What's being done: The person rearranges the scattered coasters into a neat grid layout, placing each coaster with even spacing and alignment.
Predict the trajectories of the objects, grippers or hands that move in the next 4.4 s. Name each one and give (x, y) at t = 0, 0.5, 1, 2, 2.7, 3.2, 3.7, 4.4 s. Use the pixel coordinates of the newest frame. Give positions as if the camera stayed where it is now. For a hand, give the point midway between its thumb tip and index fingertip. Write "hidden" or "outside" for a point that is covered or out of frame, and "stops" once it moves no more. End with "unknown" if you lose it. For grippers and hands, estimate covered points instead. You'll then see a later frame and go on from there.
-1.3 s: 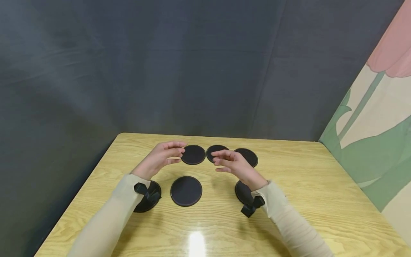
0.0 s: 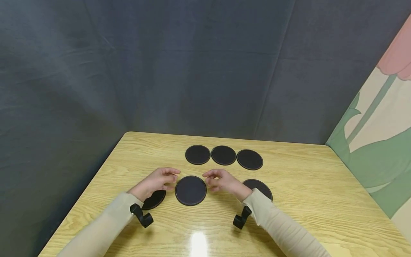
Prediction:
round black coaster: (191, 191) (191, 191) (191, 191) (192, 187) (193, 180) (194, 175) (193, 170) (193, 170)
left hand: (183, 175) (183, 179) (184, 182) (185, 181) (186, 175) (185, 170) (185, 166) (186, 166)
right hand: (210, 179) (209, 182) (208, 184) (209, 182) (211, 176) (211, 171) (212, 167) (212, 168)

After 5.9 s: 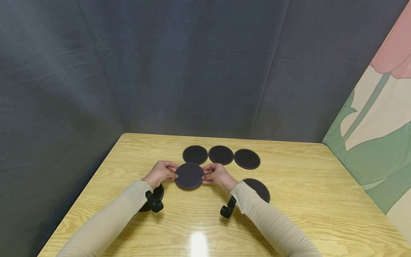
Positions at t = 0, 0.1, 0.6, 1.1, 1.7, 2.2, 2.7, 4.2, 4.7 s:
right hand: (207, 174) (207, 175) (206, 175) (206, 176) (206, 176) (206, 177) (207, 177) (207, 176) (214, 168)

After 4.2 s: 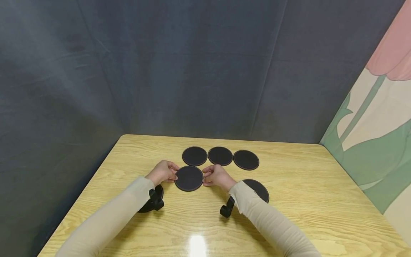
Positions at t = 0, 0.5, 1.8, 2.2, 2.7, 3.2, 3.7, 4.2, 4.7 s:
left hand: (183, 175) (182, 167) (230, 171) (238, 181) (242, 185) (244, 187) (245, 188) (244, 187) (241, 183)
right hand: (207, 177) (214, 169) (264, 172) (274, 177) (274, 183) (272, 184) (271, 185) (270, 185) (267, 185)

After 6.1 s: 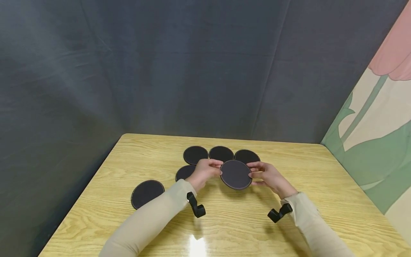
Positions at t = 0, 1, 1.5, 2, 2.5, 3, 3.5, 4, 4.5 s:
round black coaster: (236, 174) (223, 171) (222, 173) (222, 175) stops
left hand: (227, 168) (215, 165) (214, 167) (215, 170) stops
right hand: (252, 170) (240, 166) (238, 169) (238, 171) stops

